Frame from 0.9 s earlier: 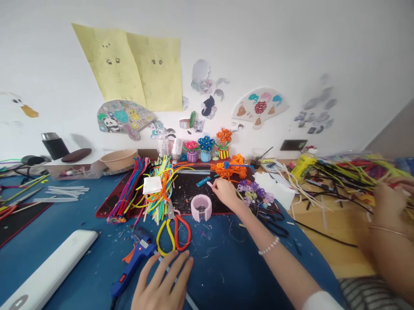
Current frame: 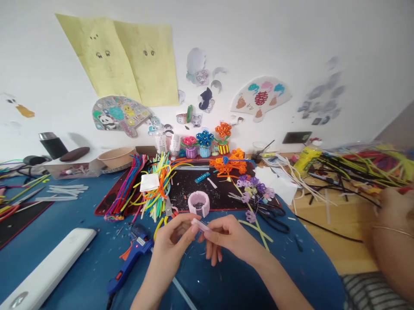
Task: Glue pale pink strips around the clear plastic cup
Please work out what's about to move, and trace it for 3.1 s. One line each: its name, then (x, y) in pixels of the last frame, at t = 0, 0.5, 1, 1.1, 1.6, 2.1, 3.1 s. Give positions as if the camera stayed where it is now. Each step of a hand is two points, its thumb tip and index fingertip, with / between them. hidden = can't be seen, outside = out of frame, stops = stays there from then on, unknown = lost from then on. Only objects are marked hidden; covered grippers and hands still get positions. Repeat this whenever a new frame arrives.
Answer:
pale pink pipe-cleaner strip: (201, 226) (204, 238) (204, 243) (202, 241) (197, 235) (193, 237) (218, 221)
blue hot glue gun with glue stick: (135, 251) (135, 251) (135, 251) (135, 251) (135, 251) (138, 247) (163, 235)
left hand: (198, 226)/(198, 223) (197, 242)/(204, 239) (190, 251)/(200, 237) (193, 249)/(198, 236) (178, 242)/(177, 236) (132, 262)/(126, 253) (160, 257)/(153, 232)
right hand: (204, 234)/(201, 246) (207, 237)/(203, 243) (205, 242)/(206, 254) (205, 240)/(207, 252) (207, 235)/(211, 244) (205, 237)/(207, 247) (191, 257)/(188, 275)

